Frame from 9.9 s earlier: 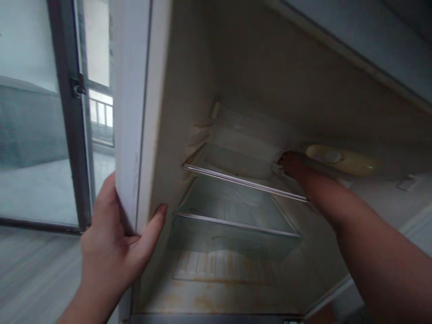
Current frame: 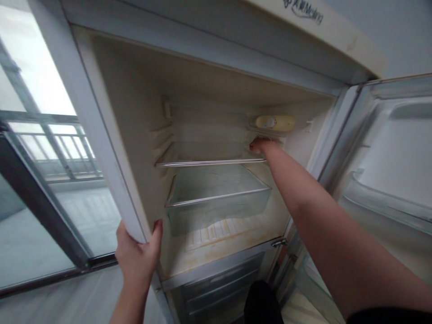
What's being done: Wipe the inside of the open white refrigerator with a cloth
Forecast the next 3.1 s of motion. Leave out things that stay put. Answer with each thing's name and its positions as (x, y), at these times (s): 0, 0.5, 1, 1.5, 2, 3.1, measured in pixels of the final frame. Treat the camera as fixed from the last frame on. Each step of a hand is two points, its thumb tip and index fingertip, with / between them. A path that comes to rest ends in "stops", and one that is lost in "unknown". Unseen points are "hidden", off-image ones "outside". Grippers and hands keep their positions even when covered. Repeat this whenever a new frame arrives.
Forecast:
white cleaning cloth: (255, 148) (248, 146) (253, 149) (274, 144) (292, 144) (300, 131)
right hand: (252, 151)/(252, 150) (245, 149)/(245, 146) (251, 152)/(251, 150) (264, 152)/(262, 150) (274, 151)/(286, 136) (277, 128)/(288, 110)

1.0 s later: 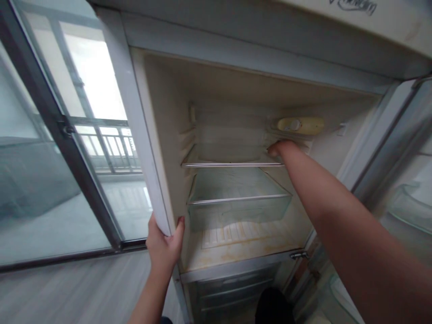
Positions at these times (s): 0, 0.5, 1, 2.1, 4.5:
white cleaning cloth: (273, 151) (297, 147) (320, 148) (331, 133) (208, 211)
right hand: (271, 155)/(271, 153) (286, 155)/(283, 153) (298, 154)/(313, 139) (302, 130)/(316, 110) (209, 208)/(206, 186)

